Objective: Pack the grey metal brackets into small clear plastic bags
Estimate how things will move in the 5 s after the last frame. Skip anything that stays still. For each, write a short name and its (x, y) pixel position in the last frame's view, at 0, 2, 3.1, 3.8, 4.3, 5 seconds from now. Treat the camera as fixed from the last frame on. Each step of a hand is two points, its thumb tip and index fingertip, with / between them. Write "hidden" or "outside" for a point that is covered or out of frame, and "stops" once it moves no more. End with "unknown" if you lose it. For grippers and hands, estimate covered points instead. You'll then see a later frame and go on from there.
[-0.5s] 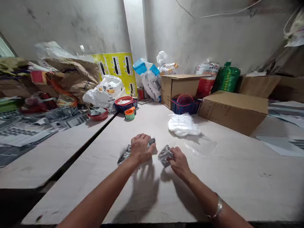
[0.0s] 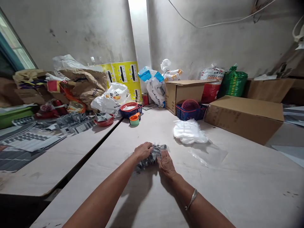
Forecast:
small clear plastic bag: (208, 155) (189, 168) (195, 167) (195, 159) (194, 162) (194, 165)
right hand: (159, 157)/(159, 150) (190, 157)/(187, 158) (197, 153)/(197, 155) (197, 151)/(196, 152) (197, 153)/(196, 154) (201, 152)/(203, 147)

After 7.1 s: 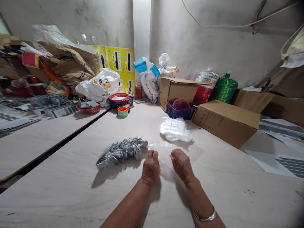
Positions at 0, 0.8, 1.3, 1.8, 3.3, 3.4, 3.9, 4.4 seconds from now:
left hand: (154, 158)/(158, 154) (158, 160)/(161, 161) (161, 159)/(163, 159) (158, 161)/(165, 157) (153, 162)/(157, 157) (152, 162)/(156, 155) (157, 160)/(160, 153) (157, 161)/(160, 162)
right hand: (174, 156)/(171, 157) (173, 158)/(169, 155) (166, 159)/(168, 163) (169, 160)/(166, 156) (170, 162)/(165, 160) (170, 162)/(165, 159) (173, 159)/(169, 155) (170, 159)/(168, 156)

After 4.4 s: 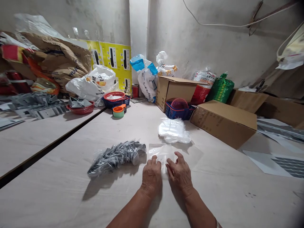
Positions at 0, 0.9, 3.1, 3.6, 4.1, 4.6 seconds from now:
small clear plastic bag: (161, 156) (163, 159) (163, 160) (164, 161) stops

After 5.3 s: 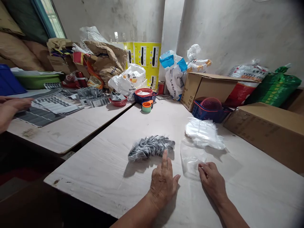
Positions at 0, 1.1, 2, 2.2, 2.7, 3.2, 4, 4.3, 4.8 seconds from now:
left hand: (175, 174)/(170, 159) (172, 174)/(171, 162) (169, 171)/(165, 155) (169, 172)/(167, 159) (167, 172)/(164, 157) (165, 170)/(158, 158) (158, 177)/(153, 163) (158, 178)/(154, 167) (154, 158)/(152, 140)

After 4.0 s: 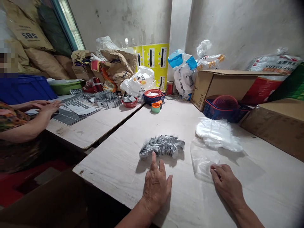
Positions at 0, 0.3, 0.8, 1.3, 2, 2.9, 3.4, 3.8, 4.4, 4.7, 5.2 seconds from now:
small clear plastic bag: (204, 162) (203, 162) (203, 162) (203, 161) (204, 162) hidden hidden hidden (199, 159) (198, 158) (204, 156)
grey metal bracket: hidden hidden hidden hidden (106, 118) (106, 118) (106, 118) (112, 117) (224, 209) (206, 186) (198, 169)
left hand: (168, 175)/(163, 161) (168, 176)/(164, 164) (164, 156)/(162, 139) (165, 164)/(173, 139) (165, 146)/(173, 139) (125, 121)/(122, 120) (111, 123)/(110, 122) (108, 120)/(108, 118) (204, 191)/(205, 187) (193, 174)/(193, 171) (189, 161)/(186, 158)

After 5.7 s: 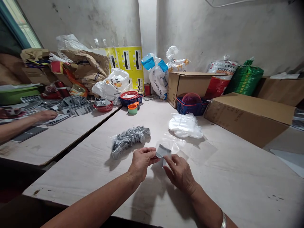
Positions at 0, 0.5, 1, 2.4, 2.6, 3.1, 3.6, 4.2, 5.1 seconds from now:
small clear plastic bag: (172, 148) (173, 155) (171, 157) (162, 157) (159, 156) (161, 164) (159, 164) (157, 162) (148, 133)
grey metal bracket: (162, 154) (173, 156) (170, 158) (160, 159) (156, 157) (158, 167) (157, 168) (155, 163) (147, 134)
left hand: (158, 152)/(155, 150) (164, 153)/(162, 149) (164, 157)/(160, 160) (154, 144)/(153, 149) (152, 142)/(151, 146) (160, 157)/(159, 160) (157, 169)/(160, 170) (157, 171)/(158, 174) (141, 129)/(142, 129)
right hand: (167, 166)/(164, 157) (176, 155)/(175, 158) (174, 157)/(175, 161) (172, 149)/(171, 150) (171, 147)/(170, 148) (169, 171)/(163, 164) (163, 173)/(157, 170) (161, 164)/(159, 159) (149, 139)/(149, 132)

